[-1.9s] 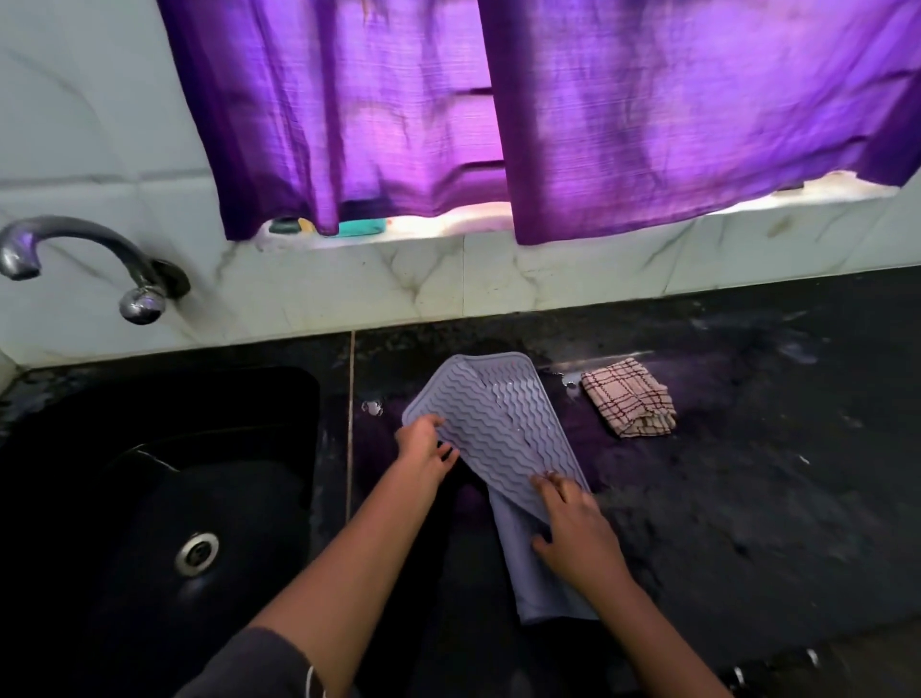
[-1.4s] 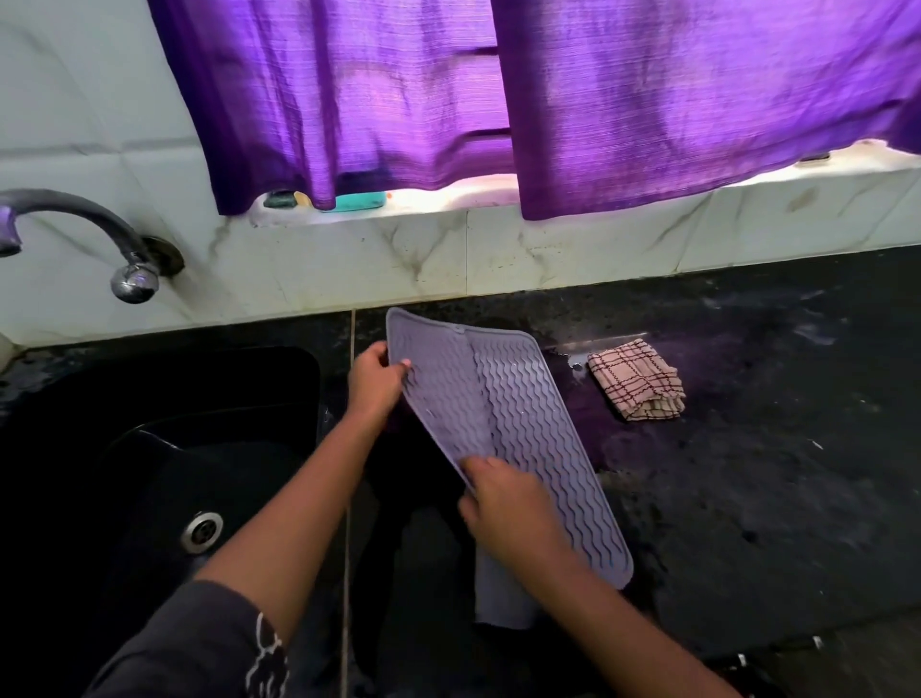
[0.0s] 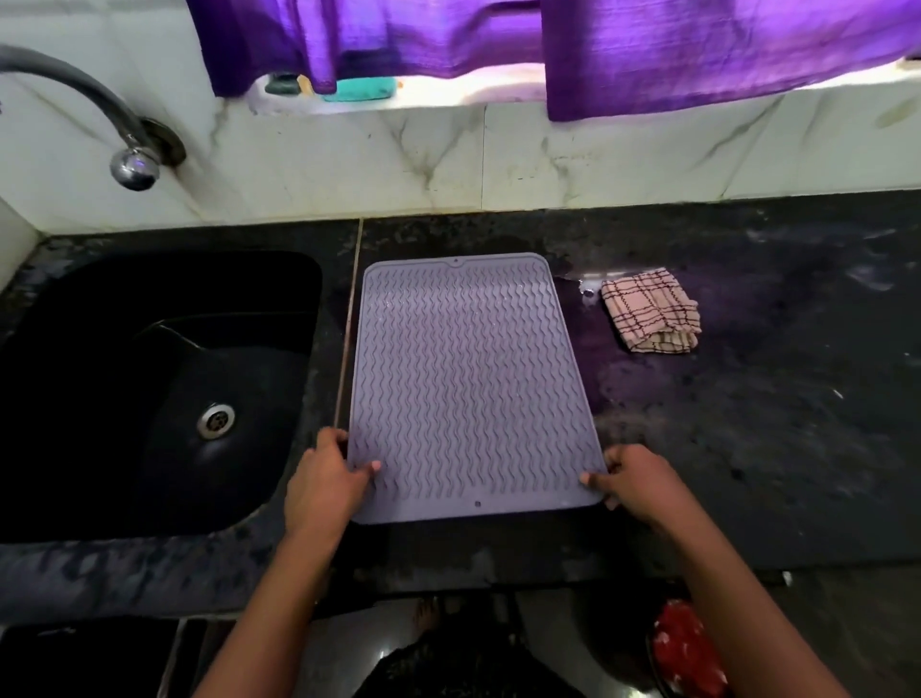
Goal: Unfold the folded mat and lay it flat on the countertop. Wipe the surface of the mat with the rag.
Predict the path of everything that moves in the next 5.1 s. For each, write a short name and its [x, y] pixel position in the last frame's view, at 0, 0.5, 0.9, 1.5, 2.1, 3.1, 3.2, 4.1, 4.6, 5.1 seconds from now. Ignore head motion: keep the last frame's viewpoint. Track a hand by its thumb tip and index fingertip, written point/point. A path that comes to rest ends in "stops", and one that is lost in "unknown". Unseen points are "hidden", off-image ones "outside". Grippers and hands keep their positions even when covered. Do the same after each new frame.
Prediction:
pink checkered rag: [652, 311] [652, 311] [649, 301] [531, 251] [521, 269] [527, 253] [518, 255] [526, 302] [526, 284] [530, 296]
left hand: [373, 462]/[342, 439] [363, 462]/[337, 422] [474, 382]/[454, 342] [480, 286]/[467, 256] stops
right hand: [579, 478]/[592, 482] [596, 424]/[622, 436] [615, 331]/[633, 292] [508, 264]/[529, 253] [501, 297]/[512, 270] [524, 237]/[525, 240] [498, 268]/[507, 250] [509, 330]/[515, 299] [507, 310]/[514, 280] [508, 320]/[514, 291]

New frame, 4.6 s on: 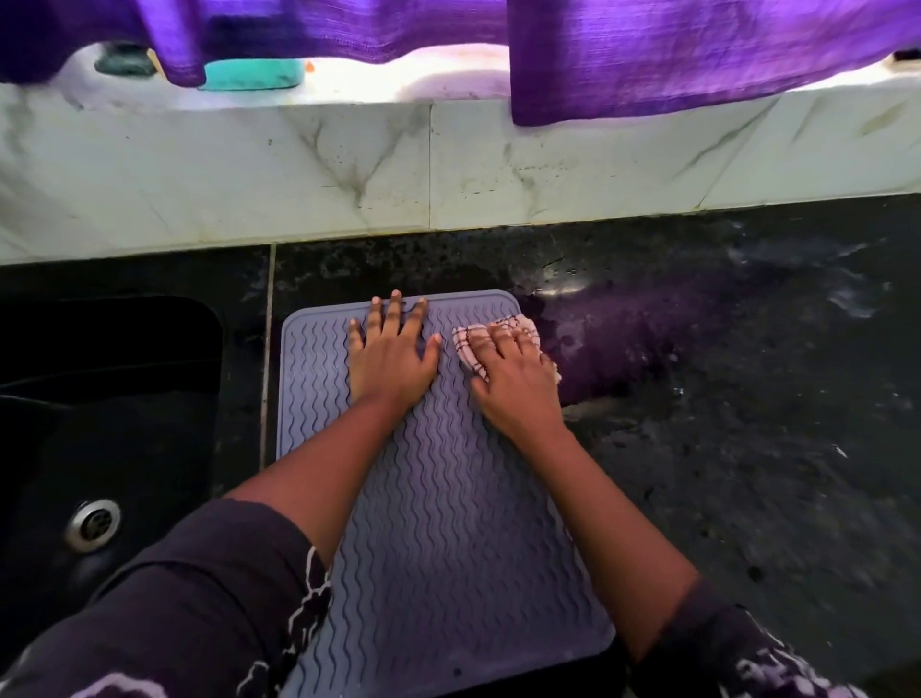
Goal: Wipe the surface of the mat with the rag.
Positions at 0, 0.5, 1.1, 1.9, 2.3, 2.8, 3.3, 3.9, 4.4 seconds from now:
pink checkered rag: [498, 347] [505, 368] [513, 387] [513, 435] [530, 506] [550, 557] [559, 583] [570, 632] [564, 671]
left hand: [436, 334]/[416, 295] [436, 333]/[417, 296] [436, 334]/[417, 297] [441, 426]/[417, 376] stops
right hand: [475, 374]/[480, 331] [478, 391]/[481, 349] [485, 417]/[485, 371] [480, 466]/[486, 414] [517, 522]/[515, 482] [527, 593]/[521, 539] [543, 622]/[527, 563] [579, 697]/[543, 642] outside

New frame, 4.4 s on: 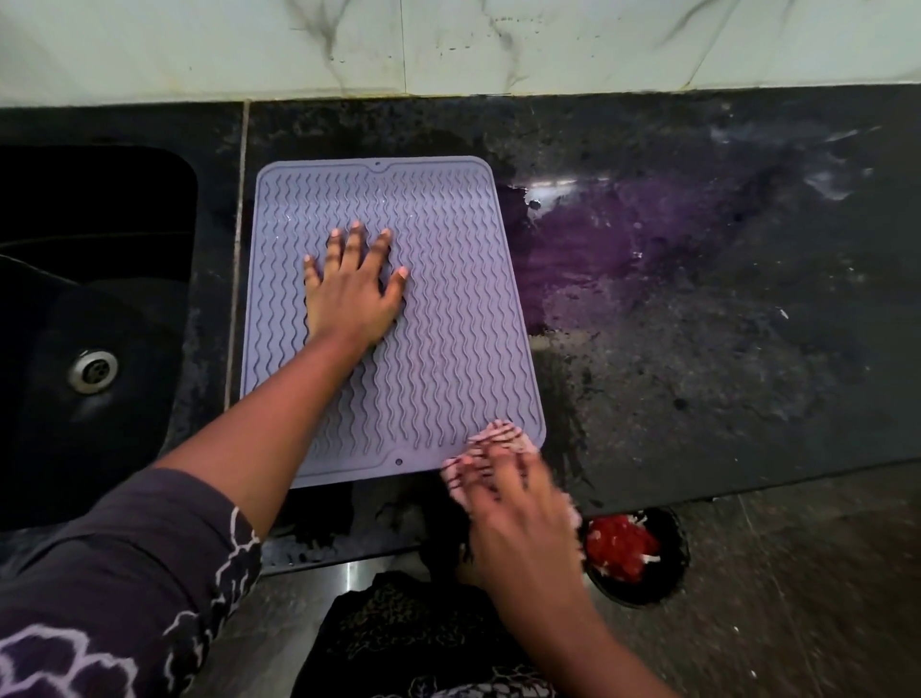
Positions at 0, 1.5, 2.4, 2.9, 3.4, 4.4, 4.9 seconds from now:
pink checkered rag: [497, 463] [403, 182] [408, 201] [411, 197] [438, 200] [449, 255] [429, 253]
left hand: [401, 267]/[380, 228] [341, 215]/[332, 185] [342, 213]/[329, 175] stops
right hand: [489, 560]/[478, 489] [375, 190]/[393, 164] [383, 219]/[397, 183] [376, 204]/[396, 172] [416, 210]/[430, 176] [444, 257]/[439, 233] [395, 259]/[403, 223]

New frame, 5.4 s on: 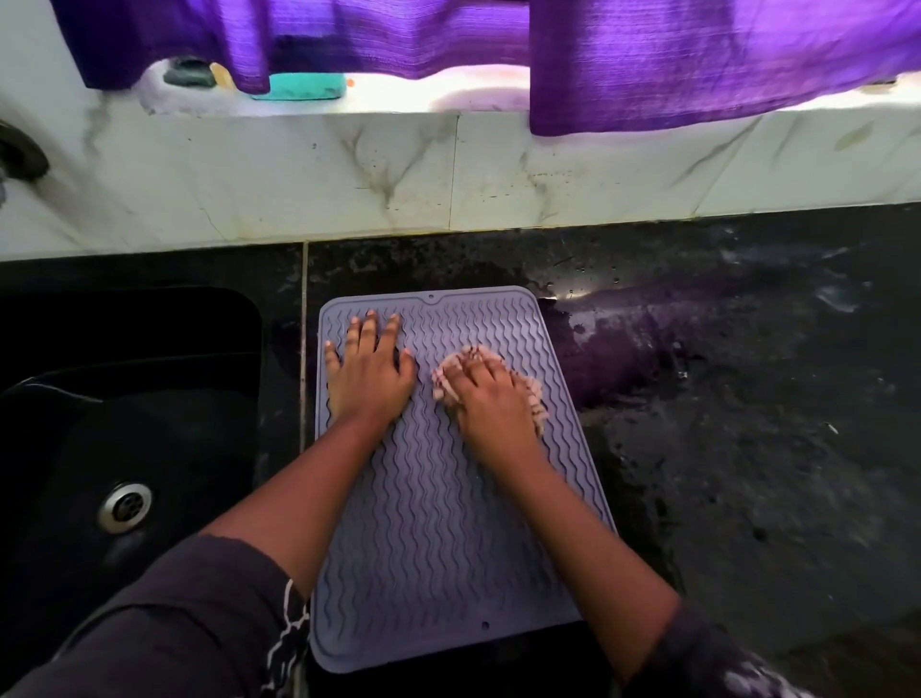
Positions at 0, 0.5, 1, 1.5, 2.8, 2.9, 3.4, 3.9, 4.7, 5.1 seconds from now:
pink checkered rag: [485, 384] [486, 385] [499, 433] [482, 478] [513, 603] [518, 535] [524, 618] [541, 619] [556, 634] [437, 411]
left hand: [405, 349]/[389, 313] [406, 348]/[390, 311] [409, 370]/[401, 336] [418, 446]/[401, 399] [418, 443]/[400, 399] [418, 444]/[399, 400] [418, 443]/[400, 400] [417, 445]/[400, 400] [417, 445]/[400, 400] [347, 383]/[353, 354]
right hand: [453, 394]/[453, 356] [448, 393]/[450, 358] [456, 448]/[456, 404] [486, 499]/[467, 455] [505, 624]/[499, 566] [489, 561]/[490, 507] [515, 649]/[500, 587] [520, 656]/[506, 595] [535, 654]/[538, 600] [410, 356]/[426, 335]

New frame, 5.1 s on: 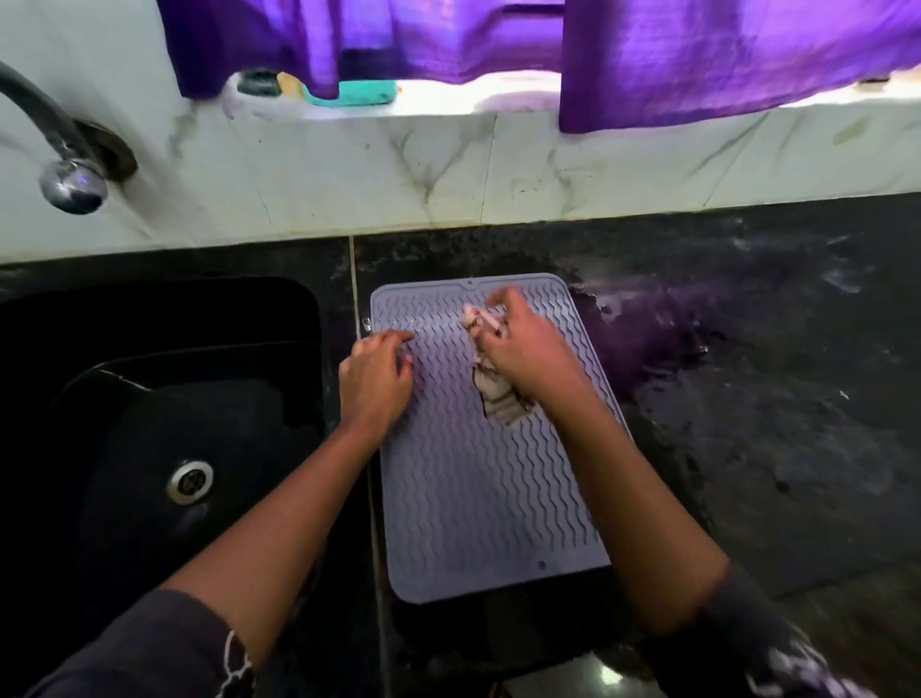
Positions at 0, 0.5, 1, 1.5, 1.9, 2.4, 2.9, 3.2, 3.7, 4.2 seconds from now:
pink checkered rag: [494, 371] [429, 306] [457, 278] [454, 303] [455, 342] [452, 331] [469, 327] [486, 319] [445, 304] [447, 309]
left hand: [405, 354]/[408, 329] [399, 335]/[391, 305] stops
right hand: [470, 322]/[482, 305] [409, 324]/[420, 288] [467, 258]/[466, 260] [419, 327]/[437, 284] [444, 339]/[445, 320] [434, 351]/[441, 318] [450, 348]/[460, 315] [476, 328]/[482, 307] [422, 320]/[433, 293] [439, 316]/[445, 292]

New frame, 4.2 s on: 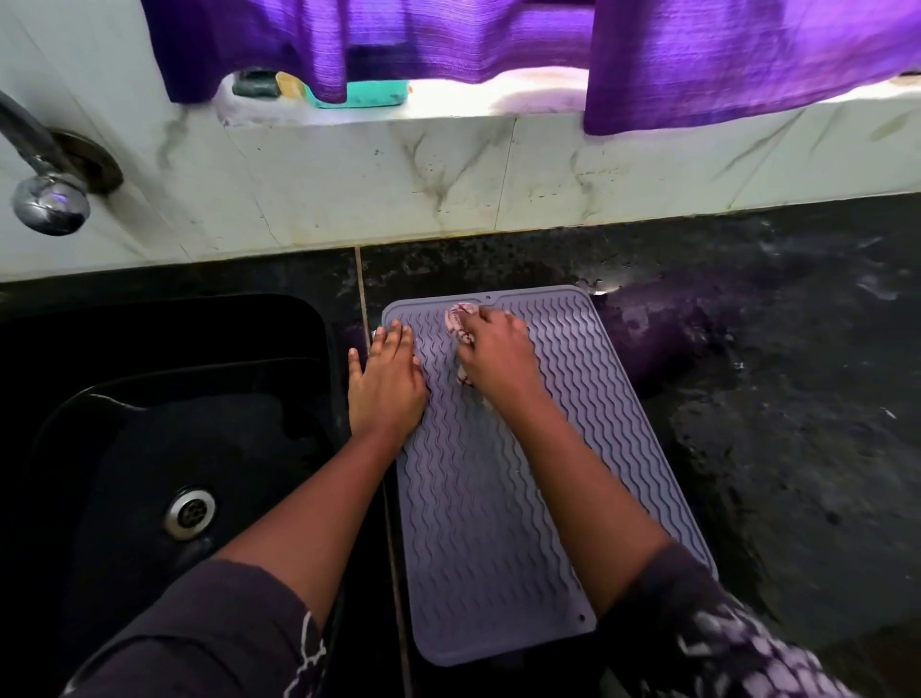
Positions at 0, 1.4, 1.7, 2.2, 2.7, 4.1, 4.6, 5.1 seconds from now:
pink checkered rag: [466, 331] [489, 445] [491, 448] [515, 548] [534, 615] [473, 448] [403, 316] [406, 328]
left hand: [411, 357]/[404, 323] [425, 437]/[405, 393] [422, 451]/[402, 406] [422, 450]/[403, 405] [420, 452]/[402, 407] [390, 402]/[391, 380] [357, 363]/[357, 330] [357, 372]/[371, 337]
right hand: [459, 339]/[463, 311] [474, 470]/[476, 430] [484, 457]/[484, 420] [509, 556]/[502, 510] [532, 666]/[516, 609] [451, 443]/[446, 406] [385, 340]/[396, 309] [397, 345]/[401, 324]

